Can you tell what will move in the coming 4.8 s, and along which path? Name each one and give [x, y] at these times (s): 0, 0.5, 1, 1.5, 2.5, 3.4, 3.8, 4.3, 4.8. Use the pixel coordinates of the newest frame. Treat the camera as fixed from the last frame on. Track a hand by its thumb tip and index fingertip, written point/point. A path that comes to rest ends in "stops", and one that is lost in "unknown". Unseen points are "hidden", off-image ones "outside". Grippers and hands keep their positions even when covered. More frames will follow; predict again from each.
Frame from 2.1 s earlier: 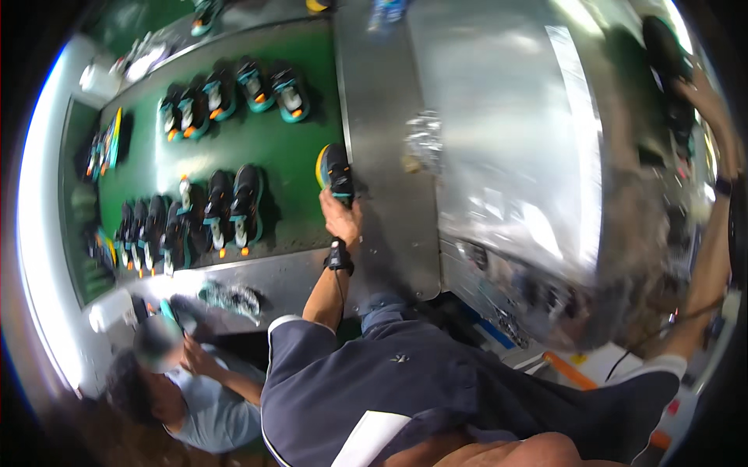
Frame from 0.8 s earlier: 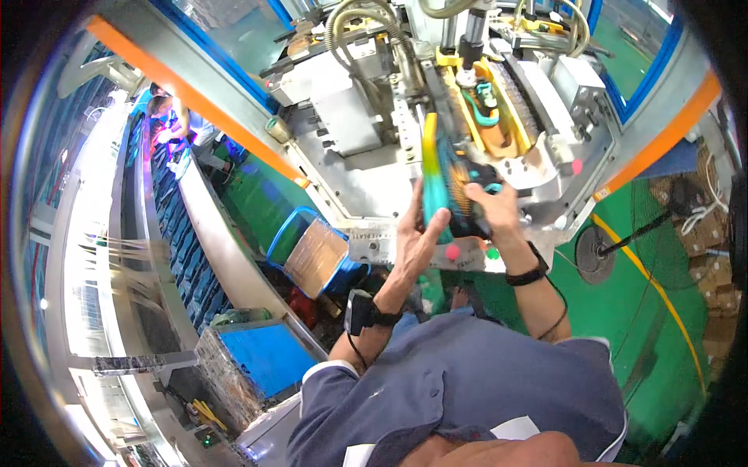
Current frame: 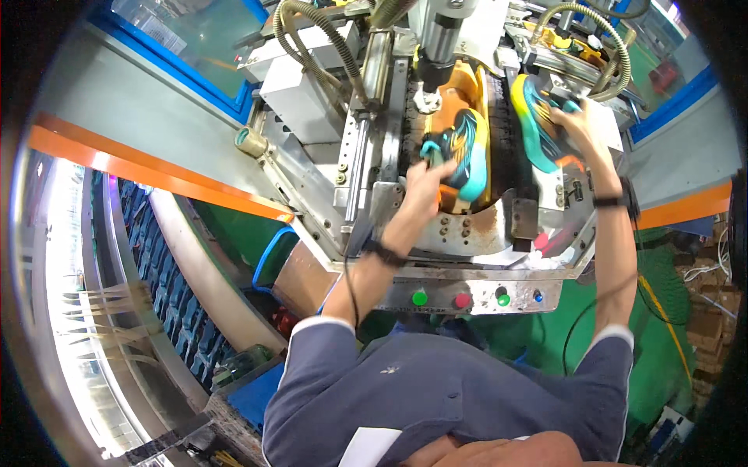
black sneaker with teal and yellow sole: [542, 121] [453, 127] [450, 130] hidden hidden hidden hidden hidden hidden
black sneaker with teal and yellow sole: [460, 153] [316, 329] [359, 400] outside outside hidden hidden hidden hidden
black sneaker with teal and yellow sole: hidden hidden hidden hidden outside outside [370, 372] [578, 232] [573, 135]
black sneaker with teal and white sole: hidden hidden hidden hidden hidden hidden [560, 324] [473, 132] [458, 141]
left hand: [453, 164]/[449, 158] [331, 358]/[324, 339] [370, 397]/[369, 388] [358, 461]/[358, 453] outside outside/[270, 458] [369, 389]/[361, 352] [459, 138]/[440, 137] [456, 145]/[452, 144]
right hand: [552, 114]/[569, 105] [449, 112]/[464, 97] [404, 274]/[398, 270] [205, 385]/[198, 383] outside outside [418, 419]/[408, 349] [587, 258]/[604, 231] [583, 137]/[590, 123]

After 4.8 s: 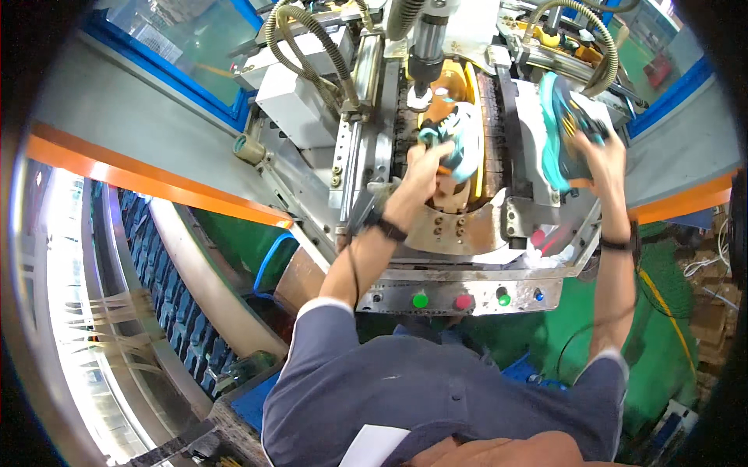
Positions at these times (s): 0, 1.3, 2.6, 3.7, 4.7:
black sneaker with teal and yellow sole: [568, 133] [442, 131] hidden hidden hidden
black sneaker with teal and white sole: [453, 142] [360, 432] hidden hidden hidden
left hand: [452, 146]/[448, 145] [373, 413]/[372, 405] outside/[331, 464] outside outside
right hand: [578, 135]/[584, 120] [395, 272]/[391, 268] [202, 349]/[208, 332] [219, 409]/[227, 399] [221, 405]/[224, 393]

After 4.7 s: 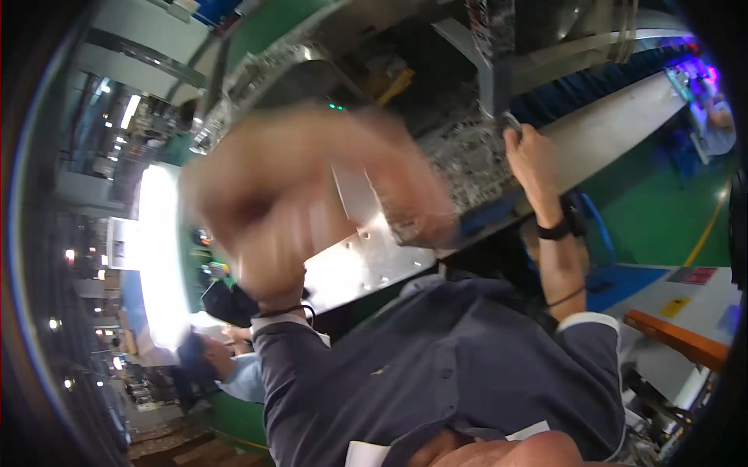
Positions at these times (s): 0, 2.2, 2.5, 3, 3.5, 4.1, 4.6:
black sneaker with teal and yellow sole: hidden [471, 152] [460, 145] [478, 222] outside outside [571, 466]
black sneaker with teal and yellow sole: hidden hidden hidden outside outside [578, 466] [570, 450]
left hand: [335, 170]/[381, 99] [465, 192]/[437, 136] [459, 195]/[436, 141] [438, 227]/[466, 201] outside [572, 466]/[584, 458] [554, 446]/[572, 425]
right hand: [513, 130]/[524, 141] [474, 154]/[486, 107] [469, 144]/[482, 107] [460, 263]/[518, 241] outside outside outside

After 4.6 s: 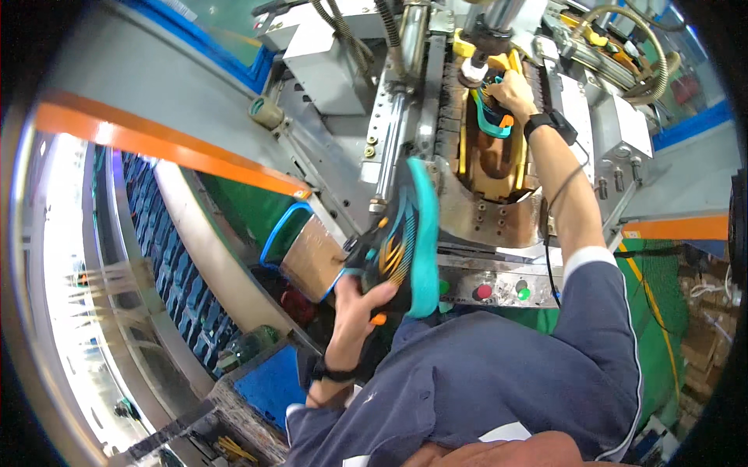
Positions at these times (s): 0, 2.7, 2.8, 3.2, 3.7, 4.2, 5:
black sneaker with teal and yellow sole: [397, 243] [354, 446] stops
black sneaker with teal and yellow sole: hidden hidden hidden outside [445, 331] [615, 220] [495, 110]
black sneaker with teal and yellow sole: hidden hidden hidden hidden [596, 216] [501, 100] [350, 285]
left hand: [392, 286]/[378, 254] [361, 457]/outside [342, 461]/[339, 466] outside/[262, 451] [434, 348]/[398, 295] [517, 117]/[481, 101] [350, 332]/[336, 304]

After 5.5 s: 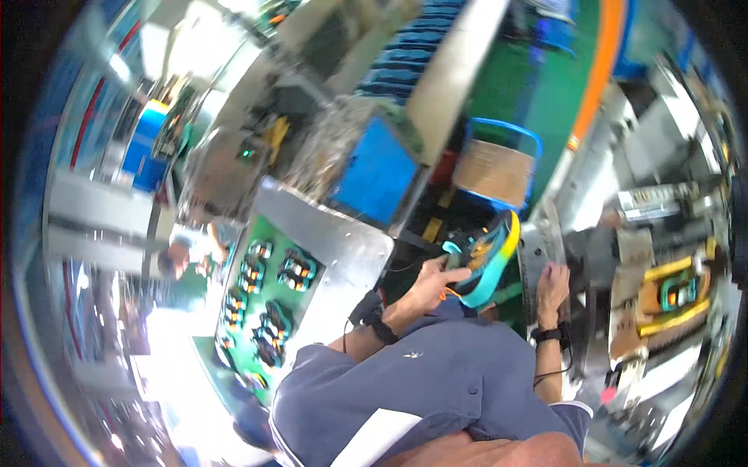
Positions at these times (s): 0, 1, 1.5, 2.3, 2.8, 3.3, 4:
black sneaker with teal and yellow sole: [485, 259] [271, 238] [259, 238] [250, 246] stops
black sneaker with teal and yellow sole: hidden [191, 104] [192, 102] [193, 97] [512, 205] [625, 412] [688, 320]
black sneaker with teal and yellow sole: hidden hidden hidden hidden hidden [679, 305] [651, 290]
left hand: [467, 272]/[470, 262] [279, 243]/[284, 246] [273, 240]/[263, 246] [286, 222]/[299, 191] [492, 229]/[514, 192] [668, 317]/[668, 293] [638, 288]/[641, 281]
right hand: [548, 269]/[550, 265] [195, 97]/[184, 102] unknown

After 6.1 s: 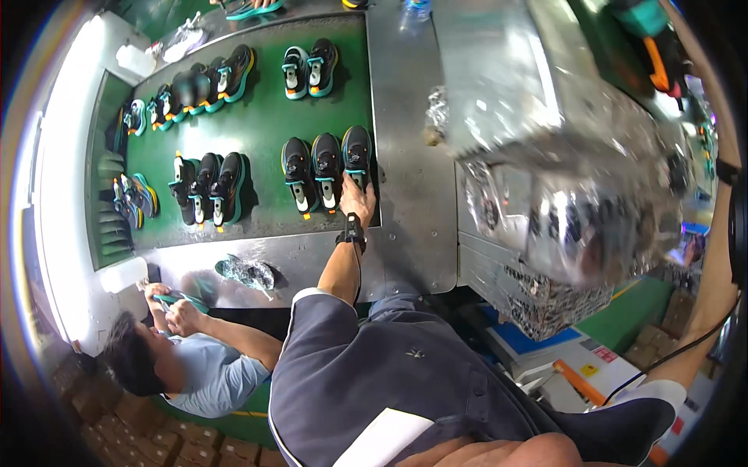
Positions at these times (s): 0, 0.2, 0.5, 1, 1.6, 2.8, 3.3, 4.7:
black sneaker with teal and yellow sole: hidden [661, 36] [693, 123] [649, 454] outside [491, 452] [502, 456] [502, 456]
black sneaker with teal and yellow sole: hidden hidden hidden hidden outside [530, 465] [531, 438] [409, 273]
left hand: [370, 186]/[344, 170] [367, 189]/[342, 174] [370, 191]/[350, 172] [550, 415]/[593, 375] outside/[499, 466] [521, 441]/[524, 432] [509, 411]/[513, 398] [393, 258]/[373, 246]

